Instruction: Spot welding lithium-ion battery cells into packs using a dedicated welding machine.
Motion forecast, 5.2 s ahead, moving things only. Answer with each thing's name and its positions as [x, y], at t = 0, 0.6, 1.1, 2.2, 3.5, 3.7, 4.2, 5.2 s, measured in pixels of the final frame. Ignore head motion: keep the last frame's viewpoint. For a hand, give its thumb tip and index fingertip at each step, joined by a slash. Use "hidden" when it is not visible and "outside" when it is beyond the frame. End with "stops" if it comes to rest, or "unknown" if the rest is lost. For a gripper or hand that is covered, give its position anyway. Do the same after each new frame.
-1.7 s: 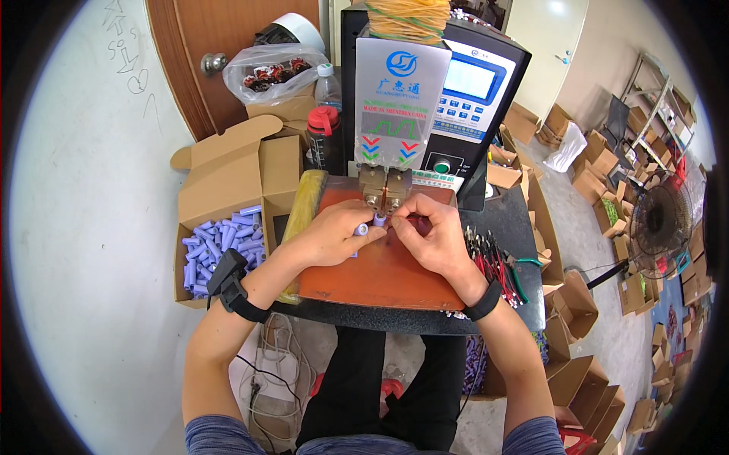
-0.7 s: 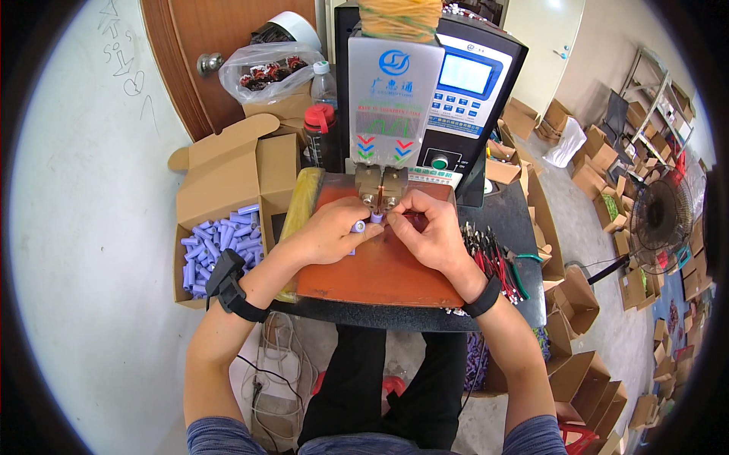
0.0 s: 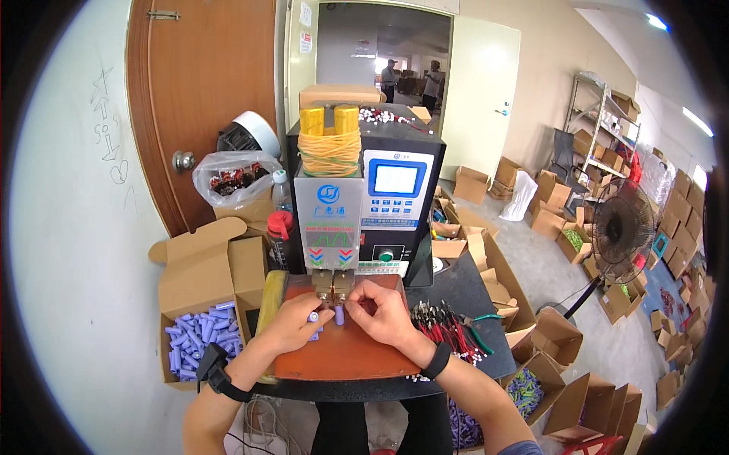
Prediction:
purple battery cell: [339, 315] [339, 312] [338, 311] [336, 311] [392, 310] hidden hidden hidden
purple battery cell: [313, 317] [319, 322] [317, 327] [288, 304] [325, 308] [334, 311] [312, 299] [326, 312]
purple battery cell: [314, 336] hidden hidden [281, 301] [311, 309] [319, 317] [306, 305] [312, 319]
left hand: [332, 318]/[329, 313] [335, 317]/[321, 310] [340, 332]/[309, 319] [309, 317]/[304, 303] [331, 319]/[337, 308] [339, 321]/[346, 311] [324, 304]/[326, 297] [332, 322]/[330, 312]
right hand: [348, 304]/[353, 302] [348, 300]/[353, 299] [348, 299]/[352, 298] [346, 298]/[349, 297] [402, 301]/[403, 303] [498, 363]/[500, 365] [479, 353]/[479, 351] [478, 337]/[470, 329]

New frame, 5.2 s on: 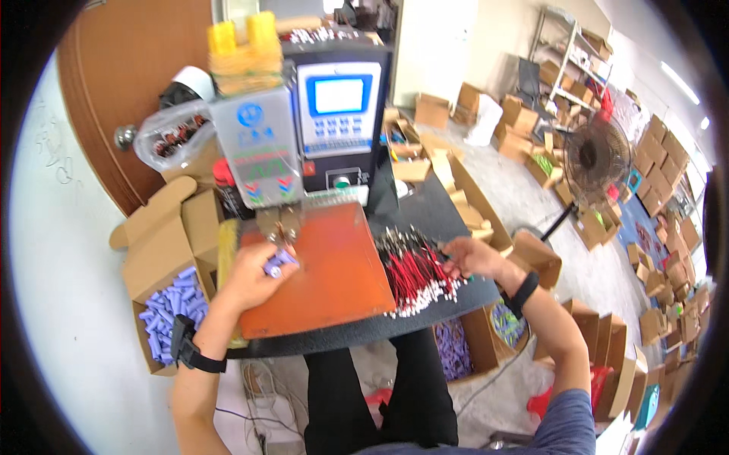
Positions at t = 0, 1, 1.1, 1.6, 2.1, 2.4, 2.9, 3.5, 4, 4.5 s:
purple battery cell: [286, 258] [295, 251] [295, 251] [295, 251] [298, 246] [297, 249] [297, 249] [296, 249] hidden hidden
purple battery cell: [272, 268] [281, 265] [280, 266] [283, 266] [284, 263] [283, 266] [283, 266] [282, 265] [272, 261] [267, 249]
red and black wire lead: [442, 255] hidden hidden hidden [330, 231] [330, 235] [332, 237] [329, 239] hidden hidden
left hand: [294, 268]/[291, 258] [301, 263]/[298, 252] [299, 263]/[297, 251] [300, 261]/[299, 252] [299, 258]/[301, 246] [299, 260]/[300, 252] [299, 259]/[302, 249] [298, 258]/[297, 251] [287, 254]/[290, 245] [282, 248]/[284, 231]
right hand: [456, 265]/[446, 257] [308, 231]/[307, 230] [309, 231]/[306, 229] [311, 233]/[309, 233] [309, 232]/[308, 231] [310, 242]/[312, 240] [308, 244]/[309, 243] [307, 244]/[310, 242] [304, 248]/[307, 231] [307, 237]/[308, 231]

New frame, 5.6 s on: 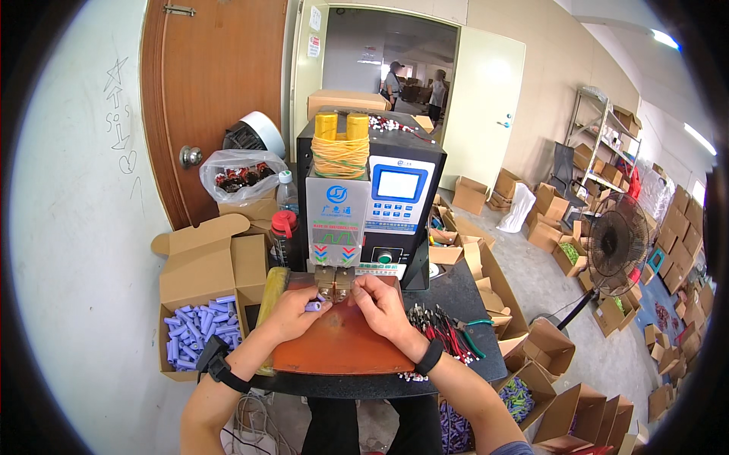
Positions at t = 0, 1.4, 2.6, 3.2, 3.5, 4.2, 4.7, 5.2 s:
purple battery cell: [313, 306] [312, 308] [321, 315] stops
right hand: [355, 290]/[353, 290] [357, 284]/[353, 290] [344, 302]/[346, 299] stops

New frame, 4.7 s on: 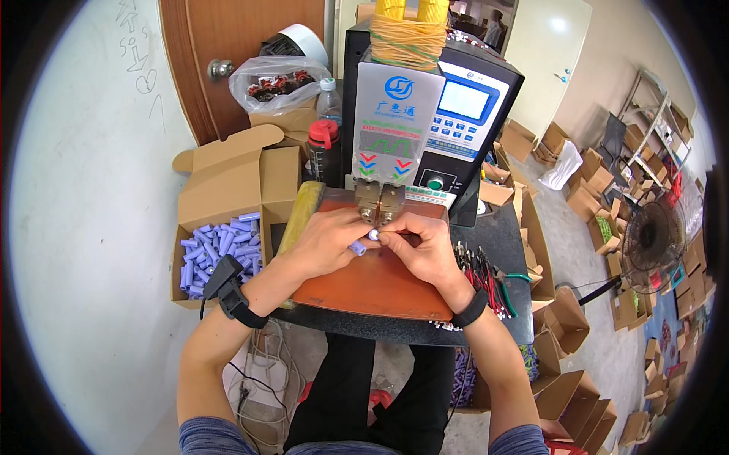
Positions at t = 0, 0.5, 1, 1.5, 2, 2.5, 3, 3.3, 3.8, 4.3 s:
purple battery cell: [374, 235] [375, 233] [378, 229] [431, 244] hidden hidden hidden hidden hidden hidden
purple battery cell: [358, 248] [356, 246] [357, 239] [345, 233] [348, 236] [338, 231] [331, 226] [339, 236] [338, 229] [334, 213]
left hand: [372, 243]/[379, 230] [373, 243]/[380, 231] [376, 239]/[378, 229] [358, 228]/[356, 227] [371, 242]/[356, 228] [355, 228]/[355, 219] [342, 214]/[349, 205] [355, 229]/[360, 220] [356, 239]/[339, 229] [354, 220]/[351, 220]
right hand: [383, 234]/[384, 234] [385, 231]/[388, 231] [389, 224]/[391, 227] [452, 237]/[450, 242] [534, 361]/[536, 360] [485, 301]/[489, 298] [465, 288]/[474, 288] [467, 286]/[476, 289] [462, 287]/[470, 291] [477, 285]/[478, 292]

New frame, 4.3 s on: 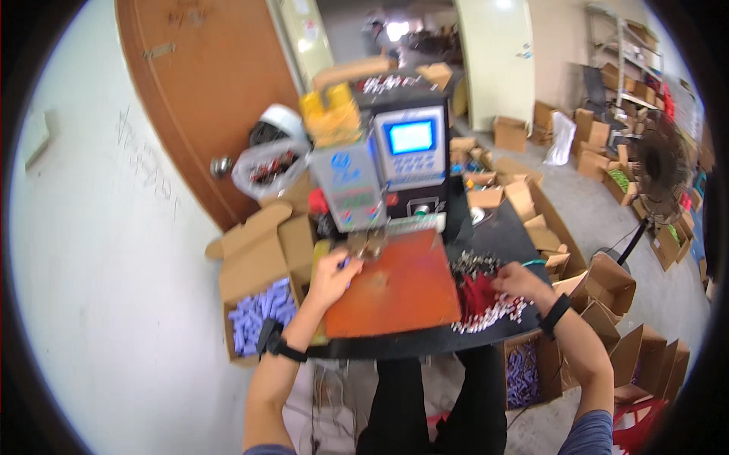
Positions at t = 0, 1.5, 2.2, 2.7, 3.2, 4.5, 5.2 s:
purple battery cell: [344, 263] [351, 276] [362, 280] [409, 308] [434, 313] [431, 325] [427, 337]
green-handled pliers: [532, 264] [532, 264] [519, 275] [506, 292] [483, 311] [496, 327] [510, 319]
left hand: [361, 263]/[360, 265] [358, 278]/[357, 272] [368, 287]/[375, 276] [411, 313]/[423, 304] [436, 317]/[447, 309] [430, 323]/[443, 322] [429, 340]/[439, 339]
right hand: [493, 285]/[496, 291] [510, 248]/[508, 247] [532, 285]/[535, 268] [515, 304]/[517, 281] [486, 324]/[491, 298] [511, 331]/[509, 304] [528, 321]/[519, 292]

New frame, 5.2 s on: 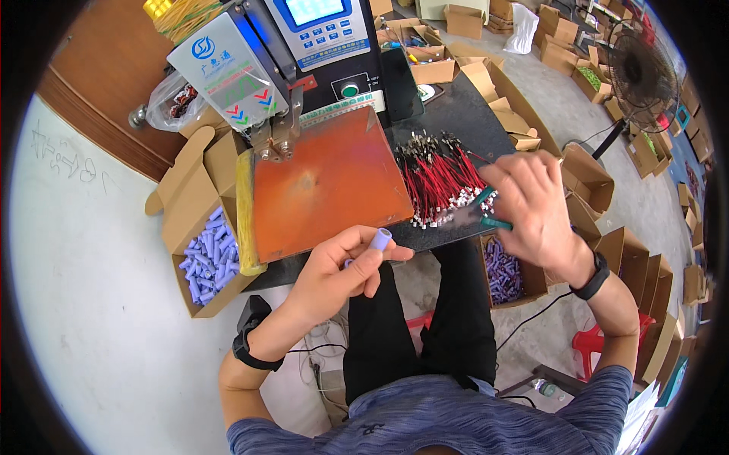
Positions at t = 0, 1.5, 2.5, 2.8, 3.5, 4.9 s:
purple battery cell: [374, 245] [273, 189] [311, 163] [309, 165] [308, 164] [300, 164]
green-handled pliers: [483, 213] [468, 121] stops
red and black wire lead: [481, 158] [477, 155] [334, 140] [328, 148] [324, 153] [336, 146]
left hand: [376, 249]/[391, 244] [280, 187]/[282, 173] [312, 175]/[310, 166] [312, 179]/[310, 168] [312, 177]/[308, 170] [301, 168]/[298, 162]
right hand: [507, 214]/[490, 175] [489, 161]/[490, 155] [324, 147]/[324, 143] [322, 155]/[319, 153] [318, 159]/[318, 155] [327, 144]/[323, 137]

